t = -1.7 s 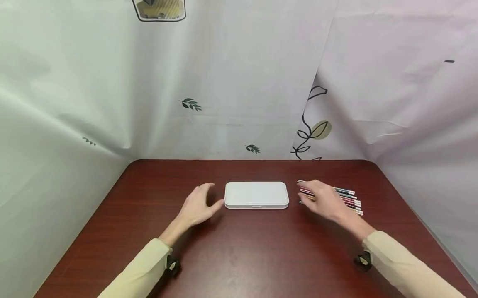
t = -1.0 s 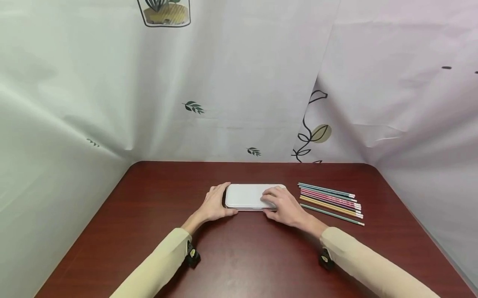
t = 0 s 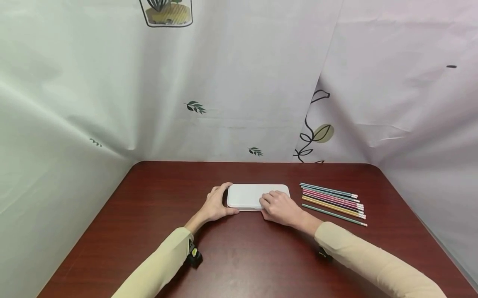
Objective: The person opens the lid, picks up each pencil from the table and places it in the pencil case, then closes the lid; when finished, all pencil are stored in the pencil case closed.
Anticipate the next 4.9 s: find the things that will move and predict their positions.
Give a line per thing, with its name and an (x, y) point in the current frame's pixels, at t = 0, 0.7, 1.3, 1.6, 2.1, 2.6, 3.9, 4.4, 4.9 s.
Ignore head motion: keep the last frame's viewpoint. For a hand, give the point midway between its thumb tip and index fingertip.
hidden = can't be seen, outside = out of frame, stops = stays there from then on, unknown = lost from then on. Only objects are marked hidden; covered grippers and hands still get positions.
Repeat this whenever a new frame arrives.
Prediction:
right hand: (260, 207) (264, 197) (275, 179) (276, 175) (277, 169) (277, 165) (313, 181) (343, 212) (353, 224)

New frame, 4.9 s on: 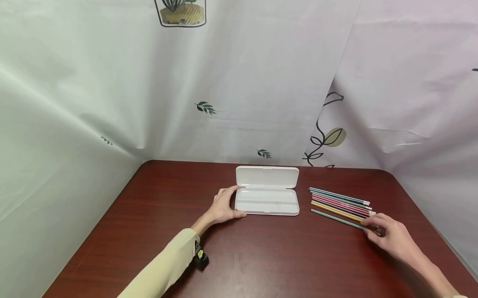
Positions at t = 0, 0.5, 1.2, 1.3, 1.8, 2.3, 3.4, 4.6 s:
green pencil: (344, 221) (345, 221) (344, 222) (344, 222) (338, 217) (310, 206) (273, 198) (265, 199)
right hand: (365, 232) (365, 232) (364, 233) (364, 233) (356, 226) (327, 213) (291, 202) (282, 200)

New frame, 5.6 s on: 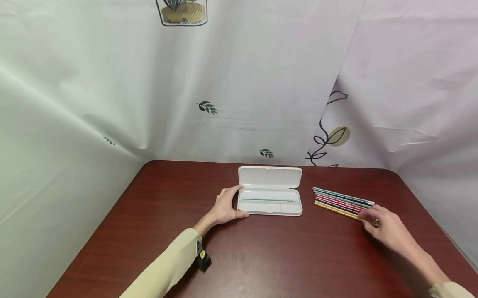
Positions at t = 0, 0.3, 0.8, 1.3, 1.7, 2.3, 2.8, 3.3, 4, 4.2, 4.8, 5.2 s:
yellow pencil: (344, 214) (344, 214) (347, 215) (347, 215) (347, 216) (330, 210) (310, 204) (292, 200) (273, 198) (271, 199) (270, 201) hidden
right hand: (361, 223) (368, 225) (368, 227) (369, 228) (369, 228) (352, 219) (330, 210) (312, 205) (293, 201) (291, 201) (287, 202) (294, 200)

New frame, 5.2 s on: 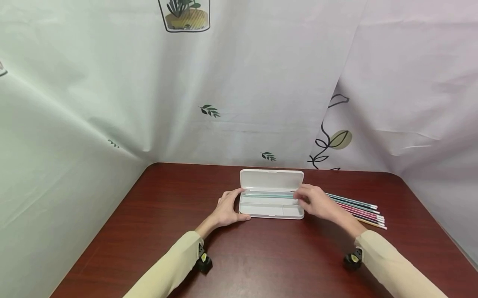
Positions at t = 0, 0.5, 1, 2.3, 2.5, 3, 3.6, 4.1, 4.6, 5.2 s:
yellow pencil: (366, 222) (366, 222) (366, 222) (347, 216) (347, 215) (334, 211) (311, 206) (293, 202) (278, 200) (270, 199)
right hand: (296, 202) (338, 213) (367, 227) (367, 227) (367, 228) (353, 221) (329, 213) (310, 208) (295, 204) (287, 203)

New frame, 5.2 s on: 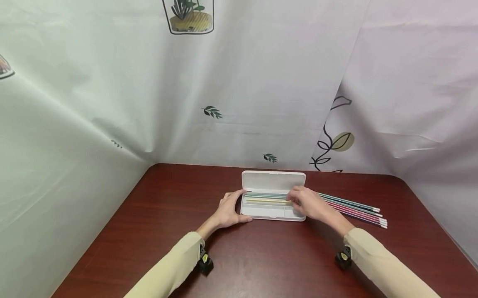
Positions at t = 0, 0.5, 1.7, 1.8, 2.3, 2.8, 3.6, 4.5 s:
dark blue pencil: (361, 219) (361, 219) (361, 219) (361, 219) (361, 219) (350, 216) (349, 217) (340, 212)
right hand: (289, 205) (288, 205) (362, 223) (366, 225) (373, 228) (374, 228) (373, 230) (361, 223)

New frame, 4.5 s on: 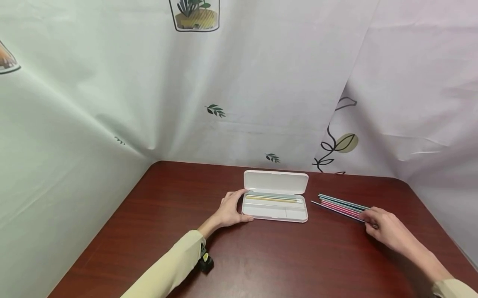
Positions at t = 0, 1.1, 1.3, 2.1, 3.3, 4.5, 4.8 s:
dark blue pencil: (343, 214) (302, 204) (295, 203) (280, 204) (273, 202) stops
right hand: (364, 225) (321, 210) (314, 209) (299, 208) (307, 207) (375, 227) (375, 228)

